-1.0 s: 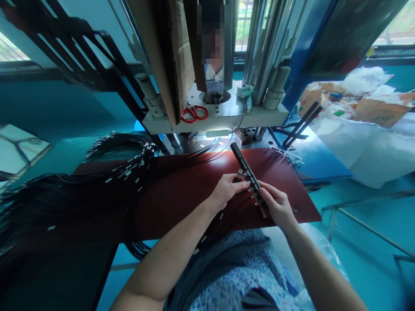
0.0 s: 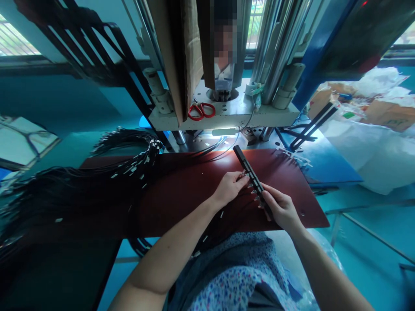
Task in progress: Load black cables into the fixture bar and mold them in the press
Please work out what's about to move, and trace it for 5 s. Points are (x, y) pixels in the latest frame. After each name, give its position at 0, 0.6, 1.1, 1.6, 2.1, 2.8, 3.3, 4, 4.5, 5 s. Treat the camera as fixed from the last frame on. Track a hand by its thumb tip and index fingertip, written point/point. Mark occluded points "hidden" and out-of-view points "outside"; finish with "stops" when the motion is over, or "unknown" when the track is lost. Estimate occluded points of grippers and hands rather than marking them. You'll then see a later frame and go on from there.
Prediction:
bunch of black cables: (206, 153) (206, 153) (206, 153) (206, 153) (206, 153) (206, 153) (206, 153) (210, 145) (211, 145) (215, 145)
black cables with metal plugs: (233, 205) (234, 206) (233, 207) (235, 207) (233, 209) (232, 207) (232, 206) (239, 197) stops
left hand: (251, 176)/(246, 186) (248, 172)/(241, 180) (245, 172)/(240, 180) (233, 170)/(230, 179) (235, 178)/(230, 184) (244, 186)/(238, 188) (245, 182)/(241, 185) (225, 154)/(215, 150) (224, 154)/(216, 151) (230, 163)/(227, 157)
right hand: (262, 192)/(255, 183) (263, 193)/(256, 184) (258, 194)/(251, 185) (260, 194)/(253, 185) (257, 196)/(249, 187) (260, 194)/(251, 185) (260, 192)/(252, 185) (250, 140)/(250, 145) unknown

